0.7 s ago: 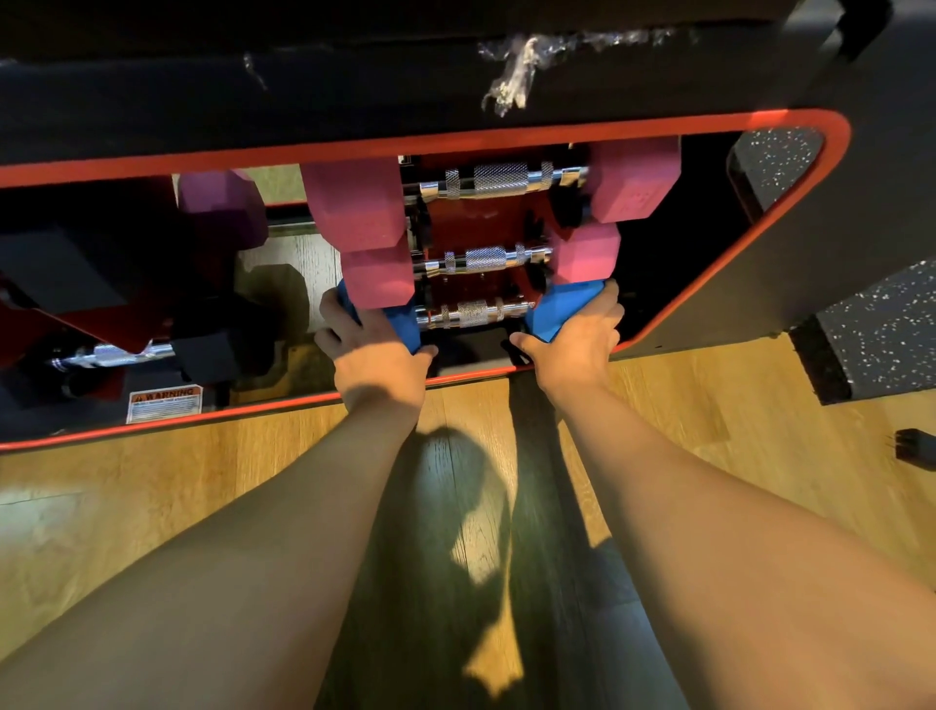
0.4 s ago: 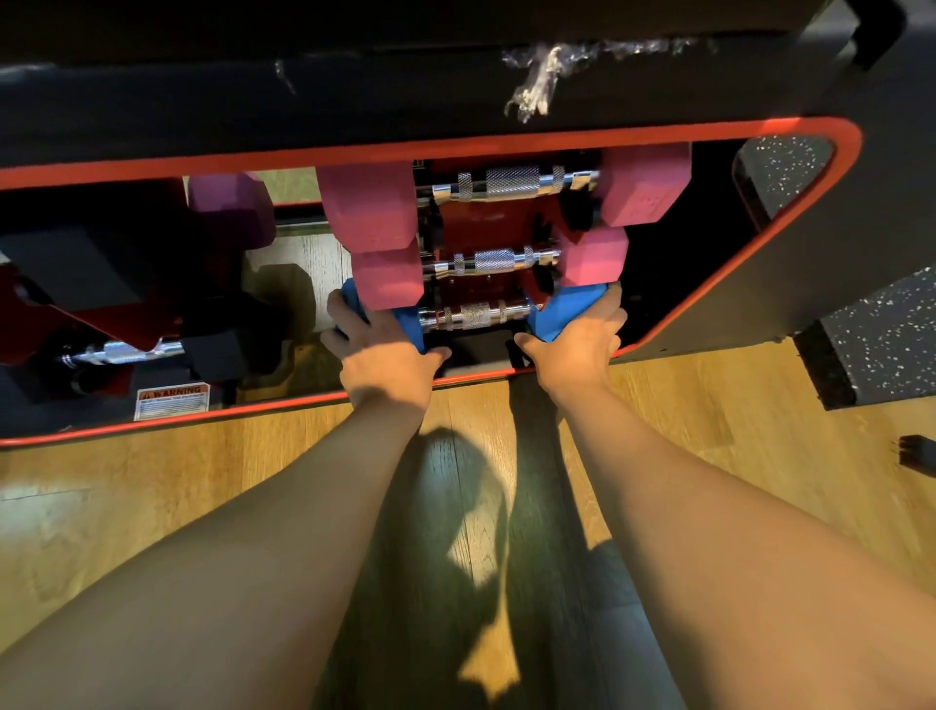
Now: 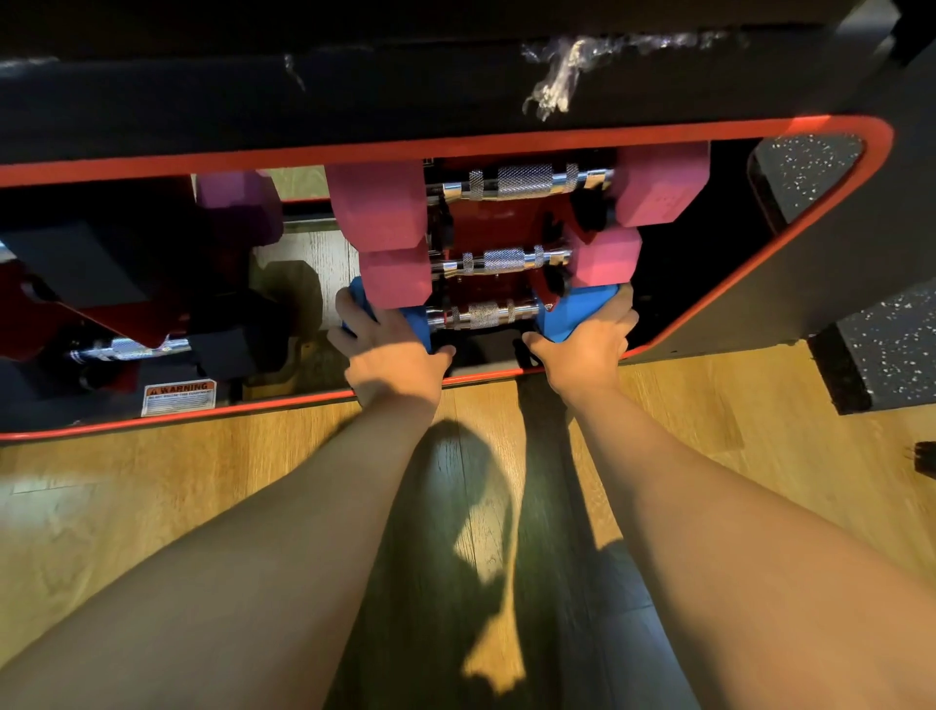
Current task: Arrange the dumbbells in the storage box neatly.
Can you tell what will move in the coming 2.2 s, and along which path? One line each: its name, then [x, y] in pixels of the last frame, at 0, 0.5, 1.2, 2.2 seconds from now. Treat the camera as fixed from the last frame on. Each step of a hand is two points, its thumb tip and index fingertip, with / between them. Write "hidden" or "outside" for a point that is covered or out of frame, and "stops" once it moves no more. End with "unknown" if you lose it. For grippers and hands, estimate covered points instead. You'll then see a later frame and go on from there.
left hand: [448, 344]/[377, 304] [452, 342]/[378, 310] [455, 338]/[385, 345] [451, 342]/[385, 340]

